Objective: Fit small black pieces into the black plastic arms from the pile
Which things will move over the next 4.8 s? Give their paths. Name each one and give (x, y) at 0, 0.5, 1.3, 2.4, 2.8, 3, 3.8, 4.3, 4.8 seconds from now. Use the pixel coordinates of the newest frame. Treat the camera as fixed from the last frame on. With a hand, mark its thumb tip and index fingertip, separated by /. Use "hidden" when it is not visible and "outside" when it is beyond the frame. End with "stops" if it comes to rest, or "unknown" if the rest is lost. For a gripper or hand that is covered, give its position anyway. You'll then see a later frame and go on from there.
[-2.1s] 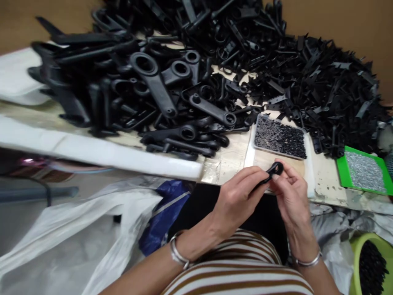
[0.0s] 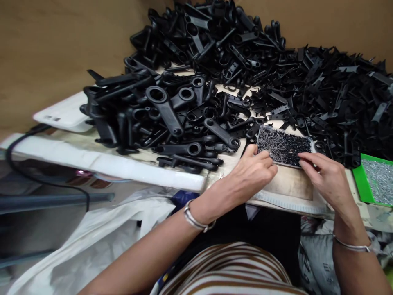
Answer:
black plastic arm with ring end: hidden (268, 174) (269, 180) stops
small black piece: hidden hidden (297, 154) (299, 166) (294, 163) (290, 162) (287, 169) (286, 167) (283, 181)
left hand: (270, 169)/(266, 176) (258, 177)/(263, 180) (265, 177)/(268, 175) (272, 146)/(276, 153) (288, 159)/(285, 149) (288, 164)/(288, 153) (286, 170)/(288, 159) (281, 168)/(289, 162) (253, 186)/(263, 186)
right hand: (302, 161)/(295, 156) (285, 155)/(284, 158) (298, 156)/(294, 155) (300, 162)/(297, 160) (295, 161)/(293, 158) (292, 161)/(290, 158) (288, 168)/(287, 167) (288, 171)/(283, 171) (286, 183)/(284, 186)

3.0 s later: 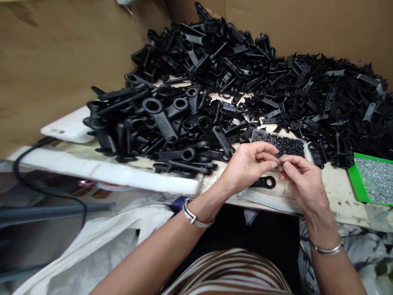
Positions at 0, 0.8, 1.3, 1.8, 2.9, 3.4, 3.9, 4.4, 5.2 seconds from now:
black plastic arm with ring end: (260, 182) (260, 182) (260, 182) (262, 184) (257, 190) (259, 188) (259, 189) (252, 188) (256, 187)
small black piece: (281, 163) (279, 170) (278, 168) (277, 183) hidden hidden hidden hidden hidden
left hand: (279, 165)/(278, 155) (277, 171)/(279, 160) (273, 170)/(280, 163) (247, 189)/(257, 188) (252, 193)/(261, 195) (251, 193)/(261, 199) (253, 193)/(261, 198) (253, 196)/(259, 203) (256, 195)/(265, 194)
right hand: (282, 163)/(281, 159) (279, 170)/(279, 168) (280, 173)/(276, 173) (279, 185)/(277, 188) (271, 190)/(272, 198) (275, 192)/(274, 202) (279, 189)/(276, 197) (276, 194)/(271, 198) (273, 188)/(274, 191)

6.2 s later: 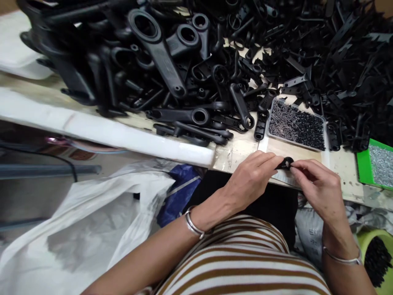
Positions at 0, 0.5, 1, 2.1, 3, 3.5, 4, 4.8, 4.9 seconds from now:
black plastic arm with ring end: (284, 164) (289, 151) (291, 148) (293, 147) (258, 146) stops
small black piece: (290, 166) (301, 166) (301, 167) (300, 167) (298, 164) (298, 163) (302, 165) (298, 171) (298, 171)
left hand: (277, 168)/(284, 163) (279, 165)/(287, 160) (277, 163)/(287, 160) (280, 166)/(289, 163) (274, 146)/(270, 158) (271, 147)/(271, 153) (300, 162)/(296, 160) (296, 172)/(298, 165) (297, 173)/(297, 164)
right hand: (294, 169)/(291, 167) (303, 169)/(299, 168) (303, 170)/(300, 169) (302, 171)/(299, 169) (301, 167)/(297, 165) (300, 165)/(297, 163) (301, 168)/(302, 166) (299, 175)/(297, 174) (299, 174)/(297, 174)

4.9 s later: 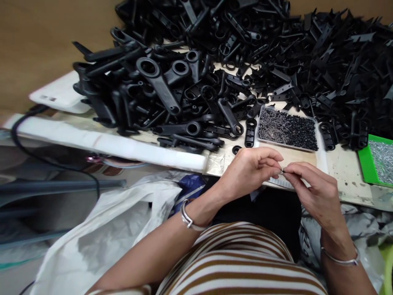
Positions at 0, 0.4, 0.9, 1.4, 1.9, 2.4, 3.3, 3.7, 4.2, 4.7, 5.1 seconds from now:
black plastic arm with ring end: (237, 151) (237, 151) (237, 151) (237, 151) (256, 164) (271, 161) (276, 164) (278, 163) (274, 162) (272, 161) (280, 165)
left hand: (281, 173)/(282, 165) (283, 171)/(280, 163) (280, 176)/(281, 168) (279, 171)/(282, 167) (250, 159)/(260, 156) (265, 167)/(271, 164) (273, 170)/(272, 175) (272, 168)/(276, 169) (273, 167)/(276, 162) (270, 166)/(275, 158) (277, 172)/(281, 164)
right hand: (287, 175)/(283, 174) (285, 174)/(283, 174) (285, 176)/(280, 175) (287, 174)/(281, 174) (285, 169)/(280, 173) (292, 169)/(288, 172) (287, 171)/(284, 174) (283, 172)/(283, 180) (285, 169)/(286, 179) (281, 172)/(279, 179) (283, 170)/(292, 154)

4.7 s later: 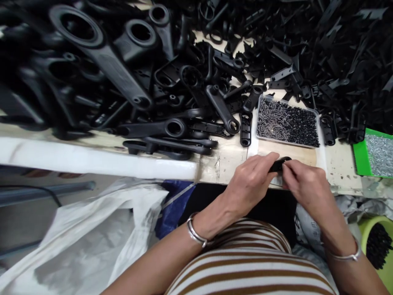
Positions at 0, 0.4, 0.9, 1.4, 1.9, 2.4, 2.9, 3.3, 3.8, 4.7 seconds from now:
black plastic arm with ring end: (279, 165) (290, 171) (288, 174) (294, 177) (320, 176) (345, 124) hidden hidden hidden hidden
black plastic arm with ring end: (246, 129) (246, 129) (246, 129) (246, 129) (246, 129) (246, 129) (247, 135) (261, 164) stops
left hand: (273, 167)/(280, 159) (284, 176)/(290, 168) (287, 177)/(292, 174) (293, 182)/(298, 177) (289, 185)/(301, 172) (249, 149)/(249, 145) (242, 156)/(244, 157) (237, 174)/(254, 174) (265, 115)/(255, 85) (229, 128)/(249, 125)
right hand: (284, 171)/(281, 179) (291, 174)/(296, 153) (297, 172)/(293, 156) (300, 176)/(294, 159) (325, 173)/(323, 151) (349, 119)/(339, 102) (345, 134)/(339, 124) (333, 145)/(326, 136) (325, 151)/(319, 140) (322, 163)/(315, 151)

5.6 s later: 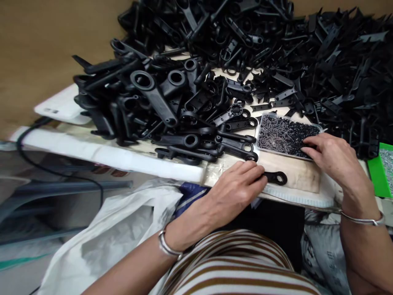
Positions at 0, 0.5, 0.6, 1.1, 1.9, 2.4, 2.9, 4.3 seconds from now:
small black piece: hidden hidden hidden (317, 143) (309, 153) (308, 155) (305, 154) (287, 133)
left hand: (262, 181)/(263, 184) (267, 182)/(271, 180) (265, 166)/(268, 170) (282, 135)/(281, 145) (271, 131)/(272, 142) (276, 127)/(275, 136) (282, 129)/(281, 134) (284, 128)/(287, 131)
right hand: (304, 146)/(302, 144) (303, 144)/(301, 147) (305, 143)/(300, 145) (315, 139)/(316, 147) (310, 149)/(308, 148) (310, 154)/(308, 152) (307, 152)/(303, 148) (288, 135)/(285, 132)

